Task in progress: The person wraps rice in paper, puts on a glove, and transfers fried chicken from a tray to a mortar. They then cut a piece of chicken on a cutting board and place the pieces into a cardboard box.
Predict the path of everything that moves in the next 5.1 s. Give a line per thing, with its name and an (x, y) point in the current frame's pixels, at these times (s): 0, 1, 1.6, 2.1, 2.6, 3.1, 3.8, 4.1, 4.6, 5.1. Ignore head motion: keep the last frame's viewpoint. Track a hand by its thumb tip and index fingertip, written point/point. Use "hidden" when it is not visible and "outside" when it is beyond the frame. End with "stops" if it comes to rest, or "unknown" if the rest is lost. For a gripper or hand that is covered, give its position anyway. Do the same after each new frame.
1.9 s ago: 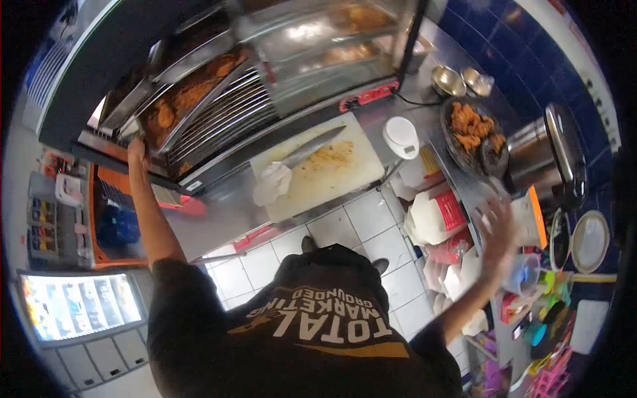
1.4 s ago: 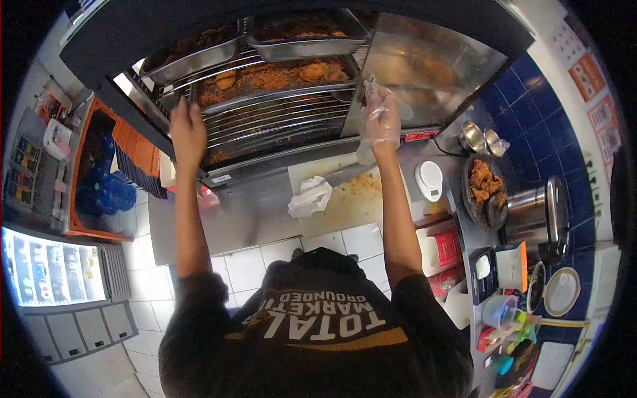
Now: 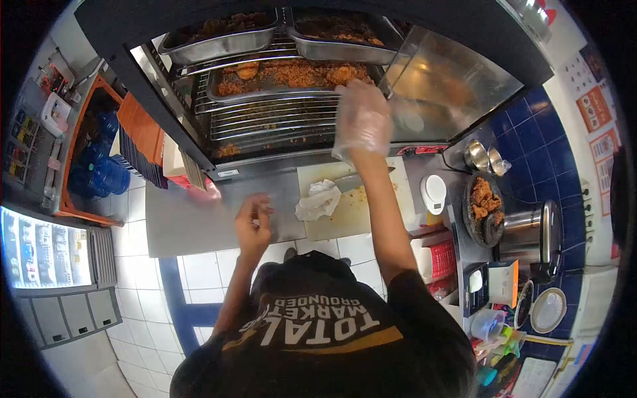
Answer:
crumpled white tissue: (317, 201) (317, 201) (317, 201) (317, 201) (317, 201) (329, 195) (324, 198) (333, 203) (327, 204) (327, 204)
fried chicken piece: hidden (308, 73) (409, 137) (479, 214) (480, 222) stops
left hand: (262, 205)/(265, 199) (270, 216)/(274, 210) (295, 212)/(300, 211) (354, 210)/(357, 209) (361, 223)/(362, 216) (328, 201)/(329, 183) (325, 209)/(331, 193) (340, 206)/(344, 188) (398, 235)/(397, 230) (367, 195)/(360, 192)
right hand: (351, 93)/(362, 86) (328, 81)/(329, 79) (432, 148)/(424, 143) (480, 217)/(480, 218) (395, 222)/(370, 224) (409, 224)/(391, 215) (369, 203)/(364, 196) (397, 253)/(391, 247) (430, 308)/(424, 304) (364, 202)/(358, 198)

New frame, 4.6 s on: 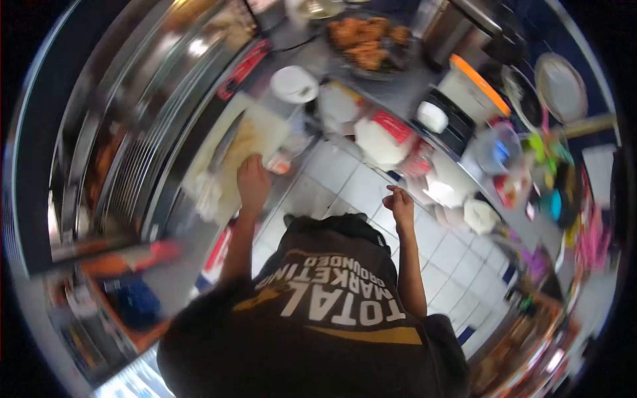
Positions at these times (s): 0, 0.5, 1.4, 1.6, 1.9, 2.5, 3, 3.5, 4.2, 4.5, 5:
left hand: (259, 166)/(257, 162) (217, 161)/(212, 164) (294, 169)/(295, 168) (353, 225)/(355, 224) (429, 294)/(430, 292) (493, 327)/(493, 325) (529, 330)/(525, 331) (532, 356)/(521, 356) (546, 365)/(538, 369) (540, 372)/(533, 375) (531, 371)/(524, 371)
right hand: (391, 188)/(383, 188) (230, 162)/(223, 165) (300, 125)/(287, 120) (375, 174)/(362, 149) (465, 239)/(450, 214) (506, 323)/(499, 308) (447, 339)/(434, 331) (462, 351)/(454, 344) (485, 354)/(480, 351) (485, 361)/(480, 359) (497, 348)/(495, 346)

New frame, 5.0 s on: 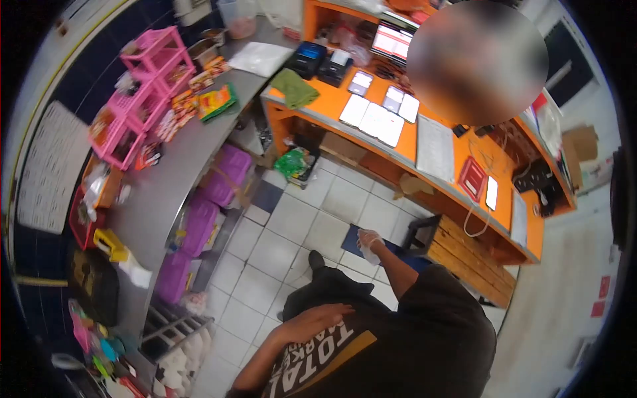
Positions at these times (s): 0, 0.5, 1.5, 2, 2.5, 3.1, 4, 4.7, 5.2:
left hand: (340, 319)/(350, 312) outside outside outside unknown
right hand: (357, 235)/(356, 236) (279, 297)/(278, 293) (208, 395)/(209, 392) outside outside outside outside unknown

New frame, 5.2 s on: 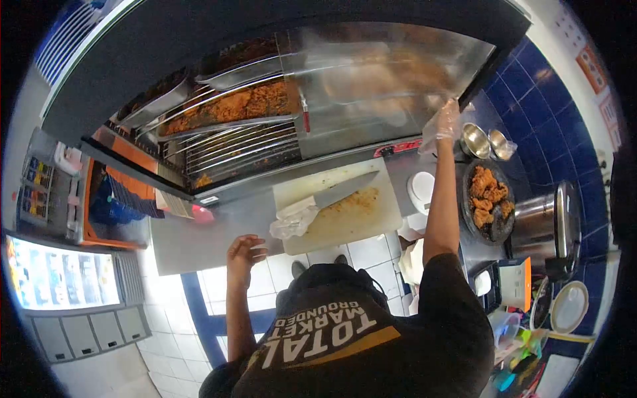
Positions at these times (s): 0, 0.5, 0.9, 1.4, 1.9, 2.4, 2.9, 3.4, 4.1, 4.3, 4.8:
crumpled white tissue: (293, 223) (293, 223) (293, 223) (293, 223) (293, 223) (303, 218) (309, 214) (299, 218) (349, 223) (395, 245) (542, 290)
breaded chicken cutlet: hidden hidden hidden hidden hidden (414, 81) (381, 203) (367, 207) stops
sliding glass door: (378, 90) (314, 97) (248, 113) (221, 118) stops
left hand: (249, 238)/(256, 238) (243, 221)/(250, 218) (235, 201)/(240, 199) (287, 241)/(283, 234) (294, 243)/(287, 230) (298, 231)/(292, 212) (304, 220)/(302, 211) (302, 210)/(299, 197) (327, 210)/(325, 195) (395, 253)/(397, 237) (540, 293)/(541, 289)
right hand: (446, 99)/(446, 98) (408, 106)/(415, 102) (354, 119)/(361, 110) (380, 73)/(378, 68) outside (441, 92)/(425, 85) (386, 211)/(388, 208) (350, 228)/(355, 220) (365, 233)/(368, 228) (407, 255)/(407, 254) (495, 337)/(491, 334)

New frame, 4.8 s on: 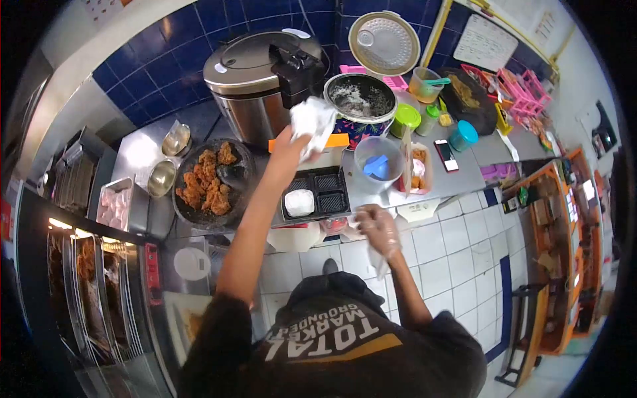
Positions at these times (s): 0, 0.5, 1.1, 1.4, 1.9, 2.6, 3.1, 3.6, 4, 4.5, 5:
large knife with white handle: hidden hidden (187, 335) (186, 343) (189, 338) (189, 331) (192, 323) (196, 328) (192, 328) (192, 328) (200, 326)
left hand: (307, 137)/(308, 129) (298, 151)/(314, 152) (196, 368)/(188, 366) (204, 372)/(201, 368) (204, 366)/(201, 367) (203, 359)/(199, 359) (202, 347)/(199, 347) (206, 351)/(201, 351) (204, 353)/(201, 354) (205, 353)/(201, 353) (214, 350)/(209, 349)
right hand: (360, 214)/(358, 213) (345, 218)/(345, 219) (205, 328)/(198, 319) (203, 338)/(196, 327) (205, 338)/(196, 328) (207, 336)/(197, 329) (207, 338)/(195, 329) (208, 339)/(201, 328) (209, 339)/(203, 326) (206, 338)/(200, 327) (213, 334)/(209, 327)

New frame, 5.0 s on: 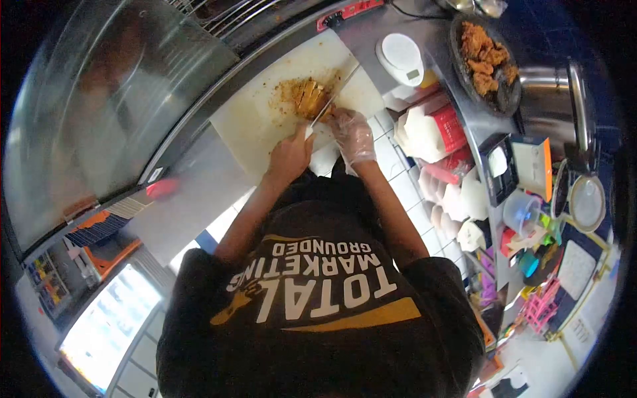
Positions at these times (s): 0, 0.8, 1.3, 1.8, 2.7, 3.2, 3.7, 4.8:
large knife with white handle: (329, 101) (316, 136) (325, 146) (459, 193) (501, 198) (473, 196) (347, 158) (261, 163)
breaded chicken cutlet: (314, 100) (307, 104) (318, 106) (497, 180) (515, 179) stops
left hand: (311, 139)/(301, 129) (330, 165)/(335, 167) (324, 174)/(329, 174) (449, 196)/(442, 202) (498, 198)/(489, 201) (465, 201)/(452, 202) (322, 196)/(326, 188) (253, 212)/(264, 212)
right hand: (331, 124)/(335, 114) (326, 117)/(298, 86) (326, 127)/(314, 82) (485, 191)/(504, 173) (511, 174)/(511, 185) (513, 174)/(510, 182) (504, 63)/(498, 53) unknown

